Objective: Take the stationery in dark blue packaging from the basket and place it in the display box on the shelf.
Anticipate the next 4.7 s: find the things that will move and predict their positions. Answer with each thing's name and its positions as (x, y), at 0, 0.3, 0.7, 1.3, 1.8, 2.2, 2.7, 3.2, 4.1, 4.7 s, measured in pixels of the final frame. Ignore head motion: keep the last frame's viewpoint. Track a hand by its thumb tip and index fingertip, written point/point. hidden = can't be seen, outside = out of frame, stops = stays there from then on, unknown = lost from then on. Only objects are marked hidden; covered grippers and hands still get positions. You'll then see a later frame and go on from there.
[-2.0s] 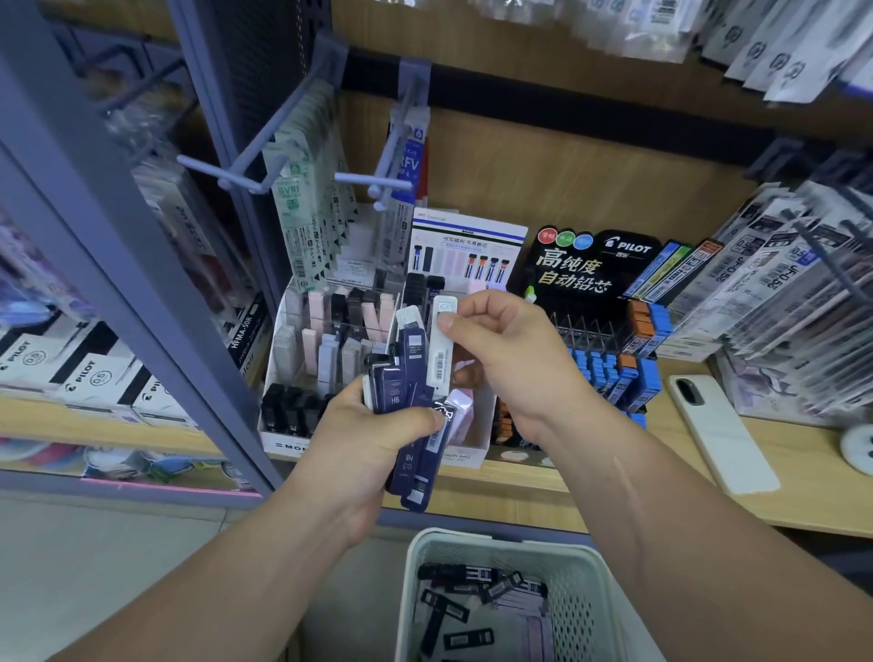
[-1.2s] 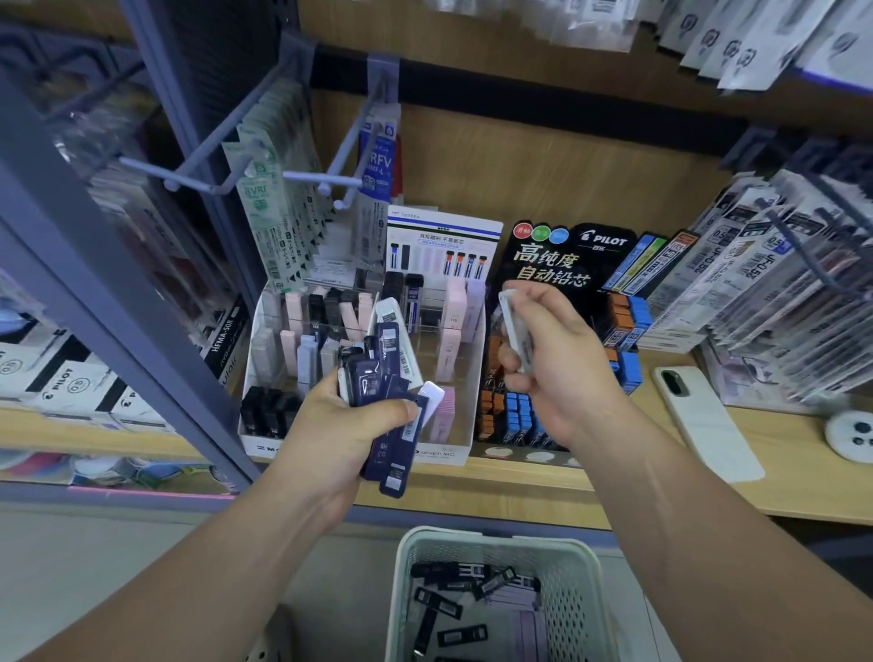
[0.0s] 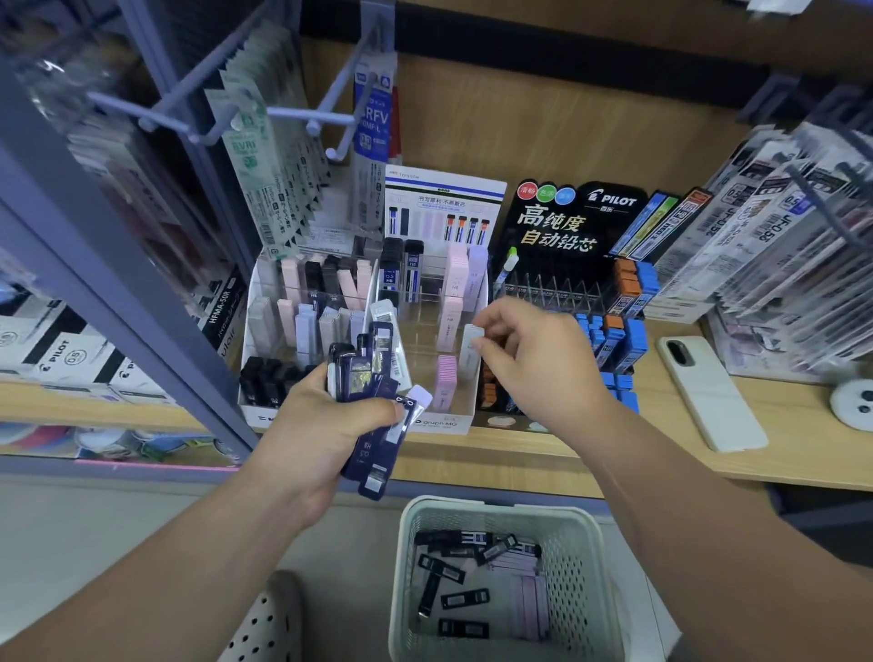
bunch of pencil lead cases: (374, 405) (370, 401) (382, 408) (415, 415) (389, 409) (372, 390) (369, 391) (369, 385) (374, 375) (362, 371)
white pencil lead case: (471, 351) (464, 373) (465, 380) (465, 380) (465, 380) hidden hidden hidden hidden hidden
white pencil lead case: (393, 341) (392, 339) (406, 343) (474, 329) (494, 351) (476, 350) (466, 373) (463, 382) stops
lavender pencil lead case: (413, 405) (414, 403) (428, 411) (459, 424) (436, 407) (417, 382) (413, 386) (416, 381) (432, 376) (501, 320)
dark blue pencil lead case: (386, 450) (385, 449) (397, 455) (423, 466) (406, 450) (394, 428) (392, 432) (395, 427) (414, 413) (400, 414)
left hand: (403, 414)/(390, 379) (404, 410)/(390, 376) (419, 423)/(407, 381) (442, 438)/(442, 391) (426, 416)/(424, 372) (410, 391)/(399, 356) (400, 391)/(395, 354) (405, 389)/(399, 357) (411, 378)/(400, 347) (400, 378)/(379, 349)
right hand: (479, 339)/(476, 327) (478, 362)/(476, 359) (472, 341)/(468, 345) (485, 295)/(471, 298) (497, 322)/(492, 308) (488, 338)/(475, 314) (478, 359)/(475, 356) (448, 338)/(438, 345) (439, 366)/(436, 346) (527, 303)/(520, 285)

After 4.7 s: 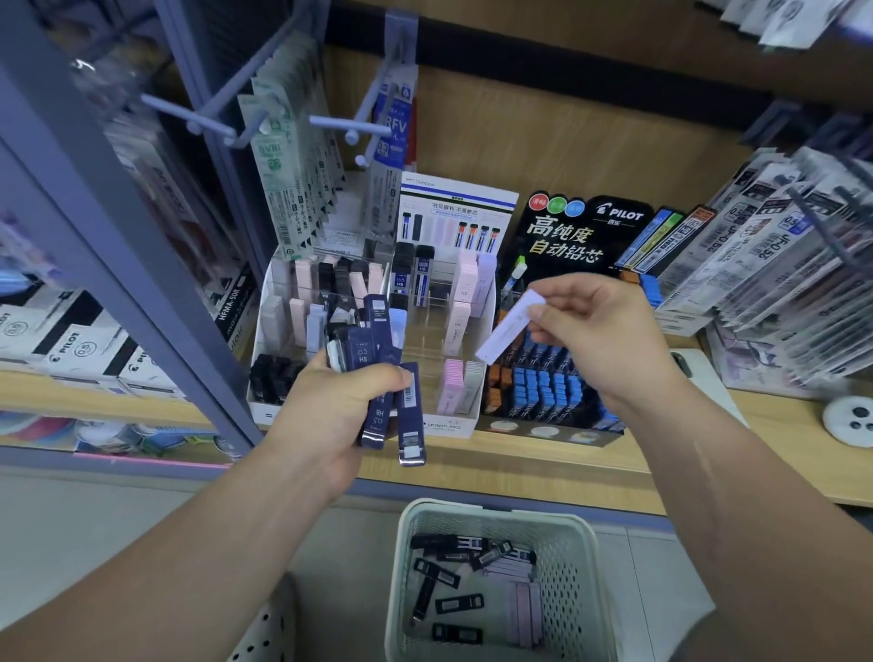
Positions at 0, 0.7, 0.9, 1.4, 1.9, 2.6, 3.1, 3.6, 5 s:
bunch of pencil lead cases: (374, 371) (374, 377) (375, 374) (379, 373) (380, 371) (380, 365) (372, 361) (370, 364) (345, 367)
lavender pencil lead case: (510, 326) (503, 268) (492, 273) (485, 278) (485, 281) (485, 281) (485, 281) (485, 281) hidden
dark blue pencil lead case: (409, 415) (410, 422) (412, 421) (417, 420) (419, 418) (434, 393) (418, 358) (441, 364) (416, 316)
left hand: (410, 379)/(391, 351) (411, 386)/(398, 357) (414, 386)/(399, 355) (419, 385)/(403, 353) (422, 382)/(408, 350) (432, 381)/(417, 348) (418, 375)/(409, 344) (418, 365)/(405, 353) (392, 371)/(375, 346)
right hand: (534, 310)/(529, 292) (524, 253)/(522, 234) (510, 257)/(507, 240) (498, 263)/(495, 251) (530, 254)/(526, 237) (439, 374)/(443, 345) (444, 384)/(416, 345) (448, 367)/(441, 353) (426, 308)/(424, 291)

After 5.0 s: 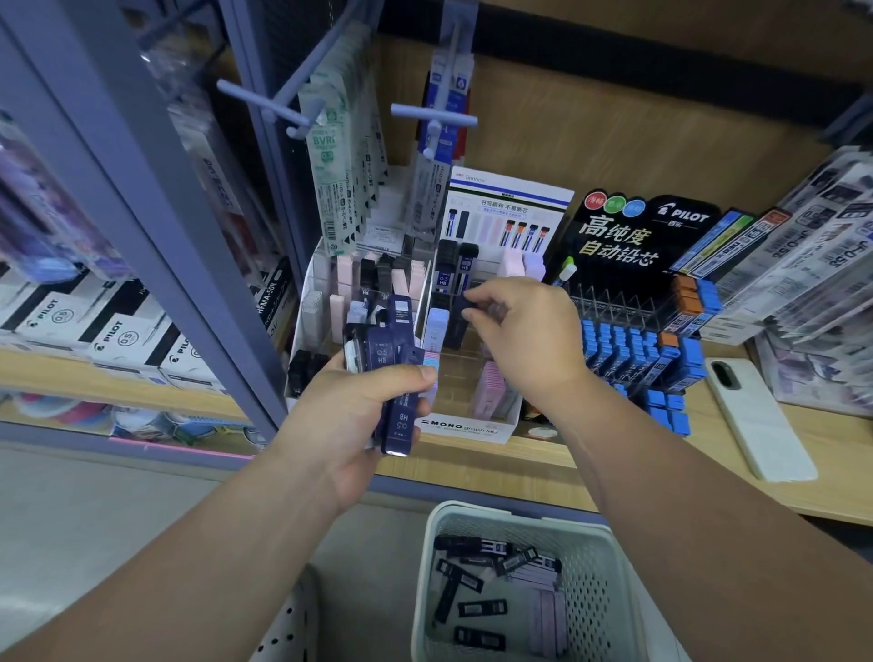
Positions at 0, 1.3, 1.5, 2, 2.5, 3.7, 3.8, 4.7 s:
bunch of pencil lead cases: (390, 369) (425, 357) (419, 350) (403, 352) (403, 354) (383, 359) (384, 359) (420, 378)
dark blue pencil lead case: hidden (448, 404) (459, 391) (489, 368) (487, 346) (462, 314) (461, 319) hidden
left hand: (439, 374)/(419, 347) (492, 384)/(467, 342) (470, 360)/(465, 329) (449, 362)/(427, 345) (449, 367)/(427, 344) (428, 366)/(416, 346) (428, 369)/(418, 348) (478, 401)/(458, 368)
right hand: (469, 308)/(467, 291) (447, 347)/(466, 369) (455, 338)/(470, 363) (500, 317)/(491, 335) (483, 352)/(483, 327) (477, 304)/(472, 291) (481, 306)/(476, 297) (456, 332)/(457, 305)

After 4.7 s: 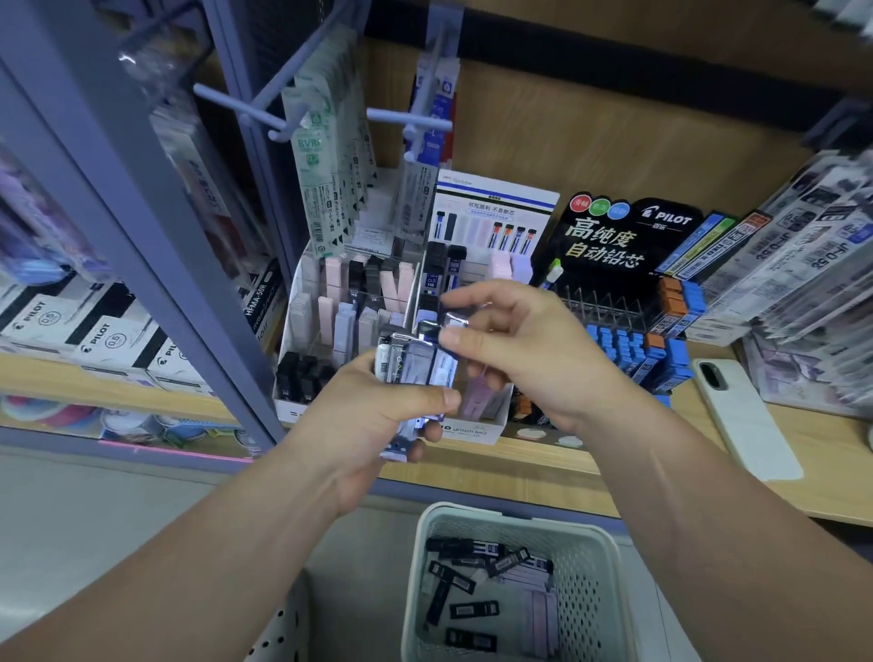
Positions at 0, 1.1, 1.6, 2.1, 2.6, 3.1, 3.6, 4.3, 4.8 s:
bunch of pencil lead cases: (405, 379) (400, 377) (386, 382) (390, 381) (392, 381) (399, 372) (372, 370) (379, 376) (404, 377)
dark blue pencil lead case: (445, 359) (464, 374) (458, 317) (446, 324) (444, 326) hidden hidden hidden hidden
dark blue pencil lead case: hidden (410, 383) (392, 378) (396, 375) (398, 376) (424, 397) (472, 314) (445, 328) (445, 322)
black-capped striped lead case: hidden hidden hidden hidden hidden hidden (391, 363) (399, 366) (437, 379)
left hand: (463, 402)/(444, 369) (455, 398)/(429, 367) (441, 397)/(415, 368) (444, 396)/(419, 365) (448, 396)/(424, 367) (458, 390)/(442, 362) (399, 353)/(402, 347) (408, 361)/(414, 353) (448, 370)/(444, 361)
right hand: (441, 334)/(443, 306) (481, 354)/(476, 336) (479, 304)/(473, 288) (458, 310)/(450, 290) (448, 305)/(457, 305) (431, 363)/(443, 354) (498, 298)/(504, 291) (447, 330)/(452, 312) (442, 344)/(448, 329)

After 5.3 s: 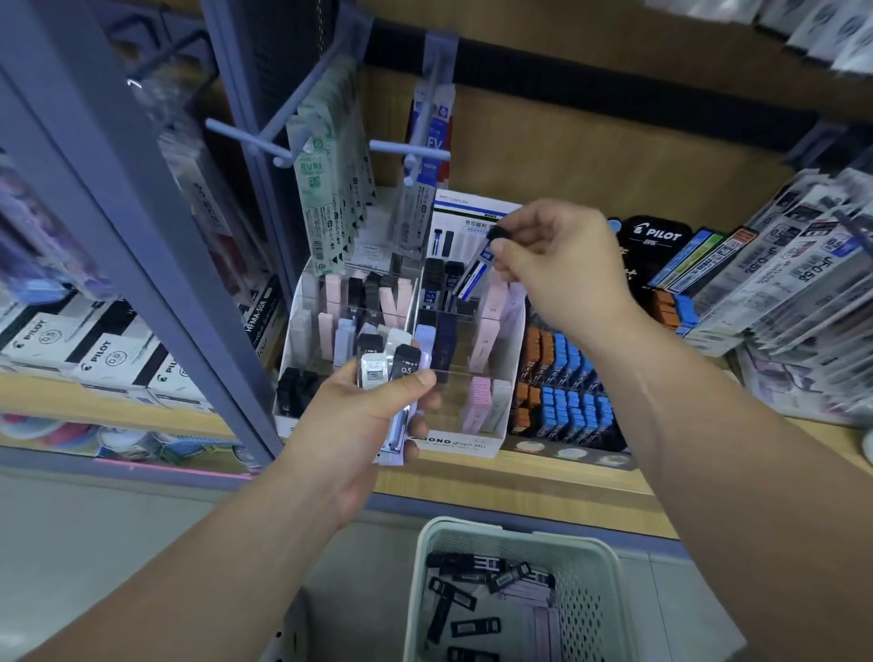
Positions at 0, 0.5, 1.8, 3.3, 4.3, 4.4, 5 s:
black-capped striped lead case: (480, 265) (452, 283) stops
black-capped striped lead case: (401, 393) (393, 391) (400, 395) (474, 350) (475, 287) stops
left hand: (434, 374)/(425, 366) (425, 373)/(417, 363) (433, 381)/(424, 371) (411, 386)/(426, 359) (410, 374)/(411, 358) stops
right hand: (497, 245)/(499, 234) (452, 261)/(453, 247) (463, 276)/(466, 265) (502, 335)/(498, 308) (488, 267)/(479, 255) (492, 264)/(479, 257) (482, 267)/(477, 270)

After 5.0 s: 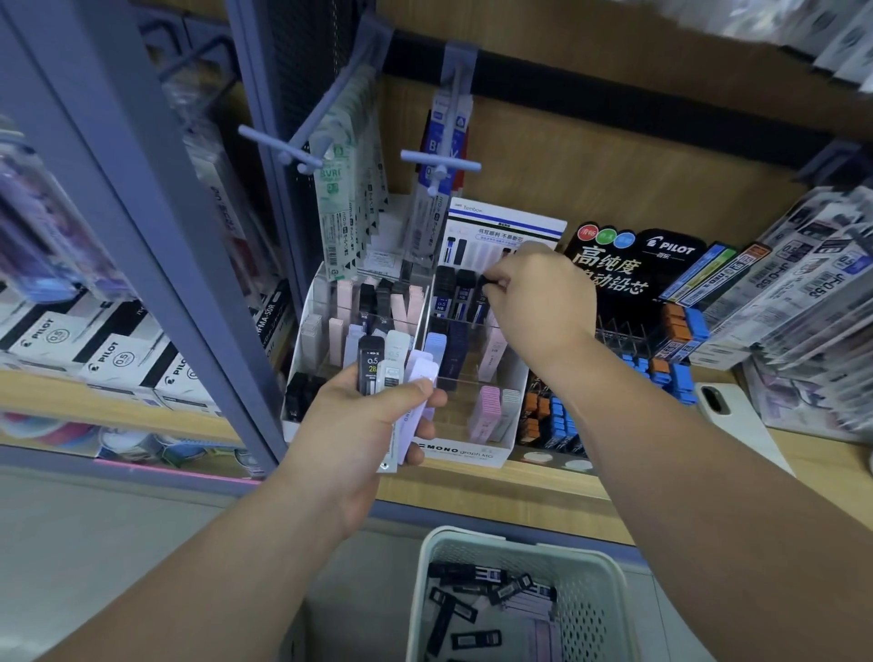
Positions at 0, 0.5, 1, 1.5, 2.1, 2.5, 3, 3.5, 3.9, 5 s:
bunch of pencil lead cases: (393, 393) (401, 389) (426, 398) (425, 405) (424, 401) (448, 409) (422, 398) (416, 399) (425, 396) (461, 434)
lavender pencil lead case: (415, 405) (436, 413) (476, 421) (557, 292) (526, 309) (536, 306) (536, 306) hidden hidden hidden
lavender pencil lead case: hidden (434, 372) (457, 396) (444, 390) (447, 378) (477, 392) (555, 303) (526, 318) (523, 319) (533, 333)
white pencil lead case: (390, 415) (408, 416) (428, 428) (425, 429) (428, 425) (453, 445) (430, 426) (421, 422) (437, 418) (543, 420)
left hand: (426, 385)/(426, 366) (459, 396)/(446, 376) (476, 407)/(472, 393) (474, 404)/(460, 390) (466, 396)/(464, 382) (494, 414)/(497, 394) (462, 388)/(459, 380) (444, 385)/(449, 377) (452, 395)/(460, 387) (484, 435)/(493, 444)
right hand: (494, 276)/(488, 278) (457, 365)/(461, 374) (497, 402)/(494, 393) (578, 272)/(575, 262) (535, 305)/(536, 295) (484, 395)/(479, 387) (588, 286)/(583, 280) (538, 298)/(535, 286) (537, 311)/(537, 298) (568, 401)/(568, 394)

